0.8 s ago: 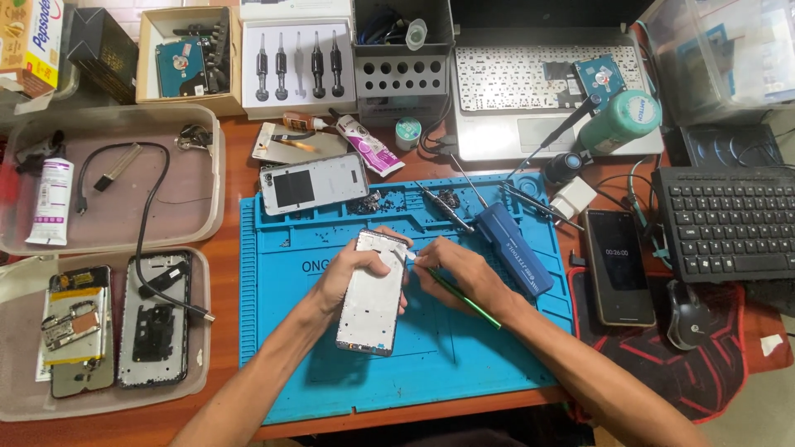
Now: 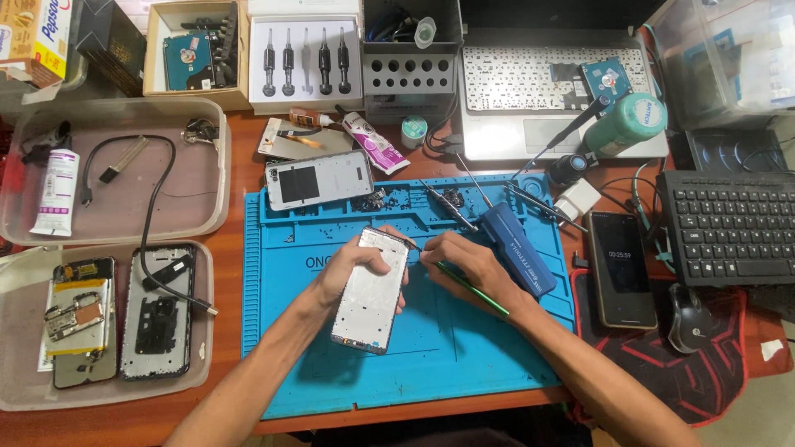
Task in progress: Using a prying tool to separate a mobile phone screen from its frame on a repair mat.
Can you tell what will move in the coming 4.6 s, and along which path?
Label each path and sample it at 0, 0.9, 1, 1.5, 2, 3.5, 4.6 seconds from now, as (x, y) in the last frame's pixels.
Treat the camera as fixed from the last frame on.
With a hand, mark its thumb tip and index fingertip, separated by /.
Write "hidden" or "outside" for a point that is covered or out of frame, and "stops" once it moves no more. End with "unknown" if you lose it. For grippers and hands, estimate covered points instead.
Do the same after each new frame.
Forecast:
phone frame with white inner plate: (370, 292) (373, 292) (374, 292) (377, 293) (377, 291) (375, 282) (359, 249)
green-handled prying tool: (467, 286) (470, 289) (468, 285) (471, 291) (474, 292) (480, 284) (485, 290)
left hand: (388, 269)/(410, 242) (390, 271)/(413, 242) (389, 273)/(415, 245) (389, 273)/(416, 247) (391, 269)/(417, 239) (373, 230)/(425, 240) (405, 251)/(409, 227)
right hand: (427, 262)/(430, 272) (426, 262)/(430, 269) (424, 261)/(430, 266) (423, 265)/(428, 266) (431, 260)/(438, 259) (440, 243)/(430, 253) (447, 248)/(443, 232)

